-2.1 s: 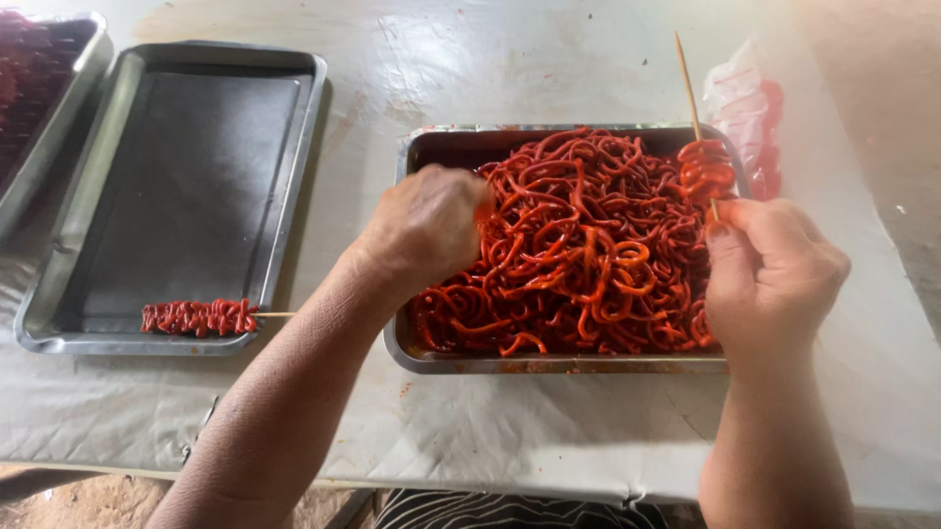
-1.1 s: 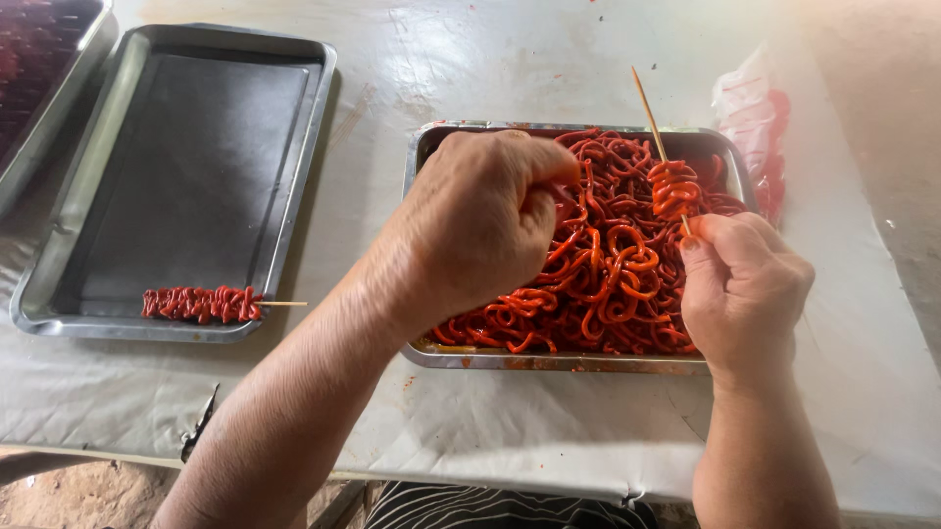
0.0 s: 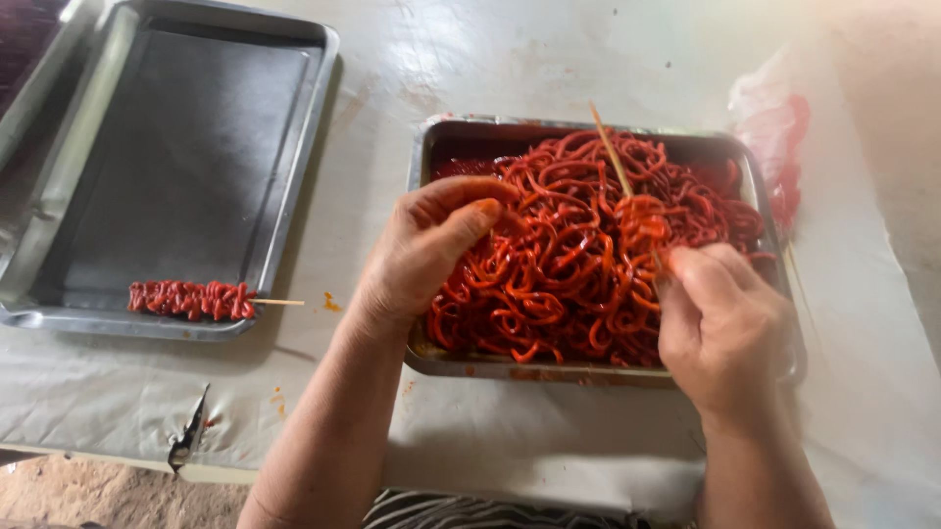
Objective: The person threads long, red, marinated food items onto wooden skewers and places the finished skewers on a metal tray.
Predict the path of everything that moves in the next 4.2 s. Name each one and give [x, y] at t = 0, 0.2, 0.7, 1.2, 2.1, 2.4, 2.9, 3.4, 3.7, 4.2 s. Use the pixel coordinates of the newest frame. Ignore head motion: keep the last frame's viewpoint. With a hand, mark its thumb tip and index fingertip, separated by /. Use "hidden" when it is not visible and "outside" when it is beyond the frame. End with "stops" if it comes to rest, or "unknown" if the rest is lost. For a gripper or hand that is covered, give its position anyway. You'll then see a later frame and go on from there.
wooden skewer with red marinated strands: [641, 220] [608, 249] [550, 280] [547, 281] [543, 282] [538, 283] [539, 278] [539, 279] [538, 280] [546, 283]
long red marinated strand: [503, 232] [485, 229] [465, 225] [468, 229] [469, 231] [479, 234] [482, 230] [476, 225] [482, 233] [477, 235]
left hand: [488, 214]/[508, 185] [471, 217]/[465, 164] [441, 202]/[450, 193] [457, 211]/[463, 202] [452, 207]/[453, 203] [461, 211]/[464, 210] [457, 200]/[486, 214] [459, 206]/[480, 208] [473, 218]/[485, 211] [461, 222]/[471, 197]
right hand: [665, 269]/[669, 257] [641, 290]/[637, 277] [595, 315]/[588, 305] [590, 316]/[584, 303] [586, 324]/[577, 312] [579, 326]/[572, 314] [578, 317]/[575, 309] [583, 323]/[577, 309] [588, 319]/[576, 307] [590, 322]/[588, 312]

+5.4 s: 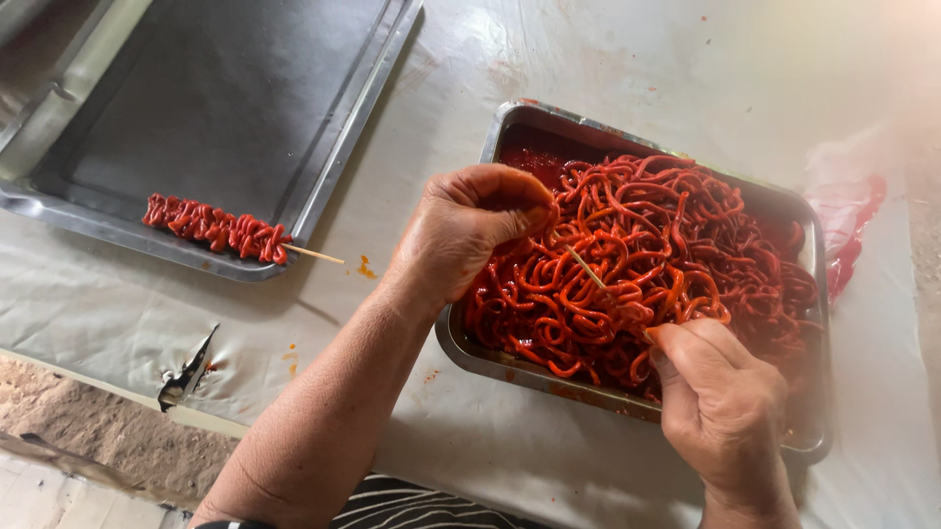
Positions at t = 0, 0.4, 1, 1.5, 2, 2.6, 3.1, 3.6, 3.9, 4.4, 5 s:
wooden skewer with red marinated strands: [615, 297] [638, 275] [614, 285] [621, 285] [627, 289] [618, 289] [617, 294] [639, 274] [623, 275] [614, 281] [616, 284]
long red marinated strand: [556, 235] [585, 218] [564, 218] [568, 225] [575, 224] [564, 228] [573, 236] [609, 241] [589, 234] [580, 233] [586, 240]
left hand: [547, 208]/[549, 195] [562, 212]/[565, 220] [535, 185]/[552, 184] [545, 206]/[553, 198] [550, 199]/[553, 170] [540, 199]/[545, 182] [560, 222]/[564, 207] [563, 238]/[580, 250] [553, 208]/[576, 200] [541, 191]/[558, 195] [569, 218]/[580, 209]
right hand: [657, 343]/[658, 331] [666, 334]/[673, 321] [659, 339]/[659, 331] [675, 343]/[670, 326] [664, 348]/[672, 331] [661, 340]/[668, 330] [663, 349]/[664, 334] [677, 335]/[679, 323] [670, 338]/[674, 326] [664, 347]/[665, 333] [661, 351]/[662, 331]

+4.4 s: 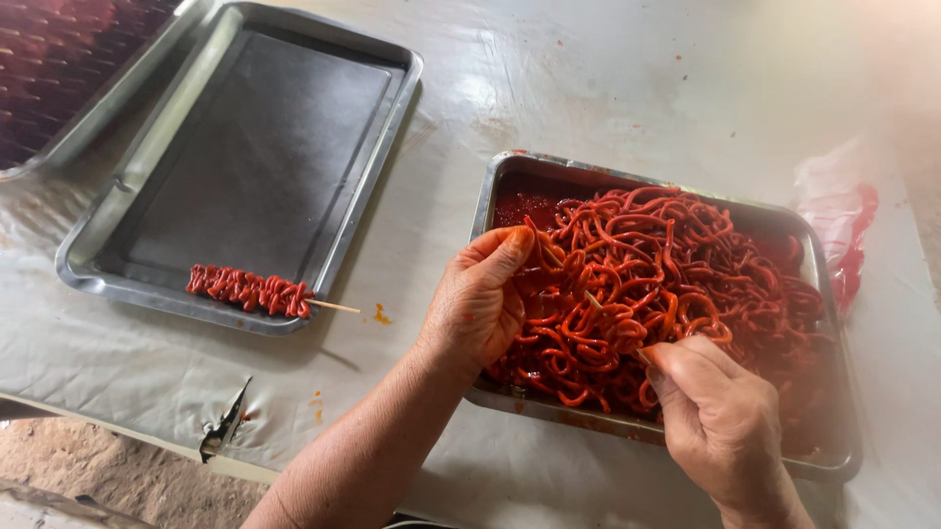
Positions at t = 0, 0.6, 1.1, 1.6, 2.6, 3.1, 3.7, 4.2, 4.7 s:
wooden skewer with red marinated strands: [600, 306] [602, 309] [595, 312] [648, 278] [688, 273] [598, 303] [600, 305] [613, 300] [602, 304]
long red marinated strand: [562, 264] [570, 270] [570, 282] [638, 262] [680, 255] [583, 291] [587, 293] hidden hidden
long red marinated strand: hidden hidden hidden hidden [565, 255] [525, 250] [543, 258] [540, 259] [544, 249]
left hand: [520, 231]/[537, 233] [549, 252]/[562, 242] [560, 266]/[574, 261] [530, 264]/[535, 252] [558, 210]/[567, 195] [518, 223]/[528, 209] [530, 229]/[531, 211] [539, 232]/[544, 259] [521, 225]/[535, 222]
right hand: [656, 365]/[653, 351] [654, 369]/[650, 349] [639, 367]/[639, 353] [679, 333]/[689, 324] [723, 331]/[728, 323] [663, 359]/[657, 347] [665, 358]/[655, 345] [654, 352]/[656, 340] [652, 361]/[649, 348]

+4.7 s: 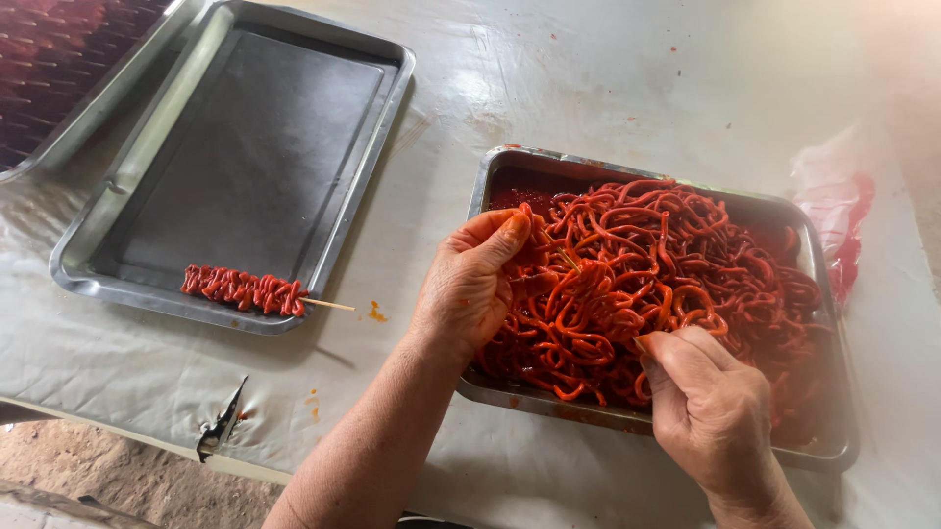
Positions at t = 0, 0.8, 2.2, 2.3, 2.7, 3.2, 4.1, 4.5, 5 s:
wooden skewer with red marinated strands: [598, 297] [605, 300] [617, 295] [616, 294] [603, 297] stops
long red marinated strand: [538, 242] [542, 248] [556, 245] [554, 251] [550, 252] [549, 259] [542, 258] [545, 257] [550, 259]
left hand: [515, 219]/[529, 215] [522, 227]/[531, 199] [531, 233]/[531, 249] [525, 230]/[535, 272] [517, 224]/[527, 216] [531, 240]/[535, 228] [511, 230]/[519, 215] [517, 232]/[520, 215] [525, 236]/[526, 222]
right hand: [649, 353]/[646, 340] [655, 351]/[656, 341] [662, 349]/[663, 334] [664, 348]/[665, 336] [658, 351]/[656, 340] [667, 350]/[659, 336] [669, 352]/[665, 341] [668, 351]/[662, 340] [672, 357]/[660, 342]

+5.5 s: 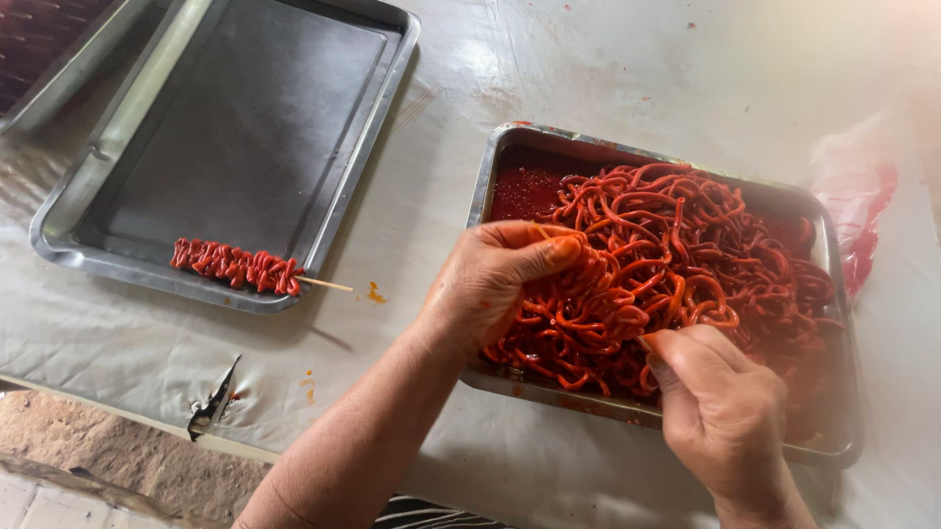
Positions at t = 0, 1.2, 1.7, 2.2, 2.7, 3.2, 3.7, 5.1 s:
wooden skewer with red marinated strands: [601, 297] [604, 283] [620, 292] [620, 282] [606, 282] [600, 282] [604, 283] [615, 294]
long red marinated strand: [573, 257] [564, 241] [590, 247] [581, 242] [562, 241] [562, 250] [573, 247] [588, 256]
left hand: [564, 238]/[575, 229] [538, 217]/[552, 217] [563, 249]/[580, 233] [552, 241]/[562, 222] [533, 222]/[540, 203] [532, 230]/[543, 222] [557, 235]/[571, 227] [559, 253]/[571, 249]
right hand: [658, 352]/[656, 339] [678, 354]/[672, 337] [672, 370]/[681, 352] [675, 354]/[682, 336] [669, 344]/[668, 334] [672, 348]/[671, 332] [661, 342]/[664, 330] [666, 362]/[674, 348]

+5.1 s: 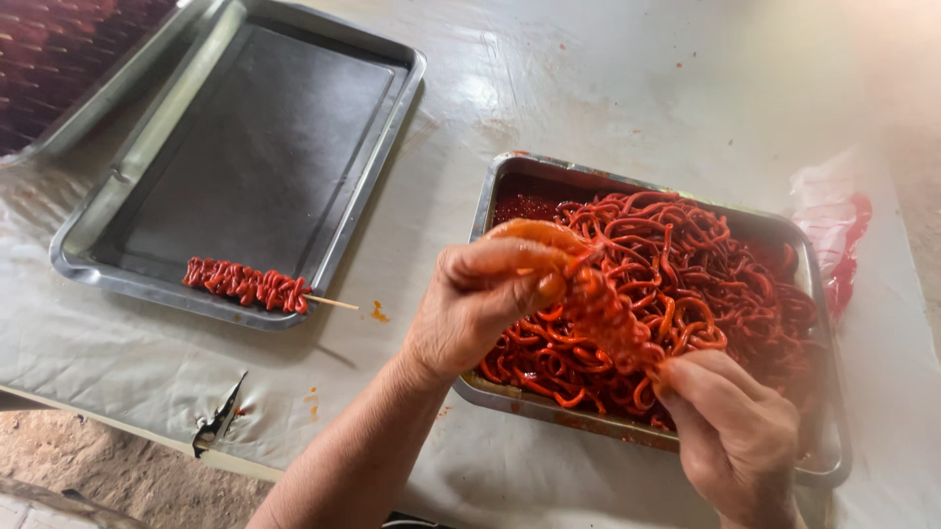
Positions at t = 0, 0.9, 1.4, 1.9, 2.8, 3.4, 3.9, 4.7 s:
wooden skewer with red marinated strands: [609, 313] [581, 300] [580, 302] [615, 268] [588, 277] [570, 286] stops
long red marinated strand: [582, 276] [540, 265] [545, 272] [598, 223] [564, 237] [535, 247] stops
left hand: [555, 274]/[566, 270] [517, 240]/[523, 226] [529, 245]/[532, 236] [575, 275]/[541, 231] [599, 315]/[605, 283] [608, 331]/[607, 307] [564, 284]/[584, 269] [554, 272]/[571, 261]
right hand: [661, 379]/[668, 366] [658, 364]/[651, 350] [656, 368]/[644, 352] [651, 354]/[655, 339] [624, 368]/[623, 355] [624, 360]/[626, 348] [617, 364]/[622, 354] [611, 367]/[615, 355]

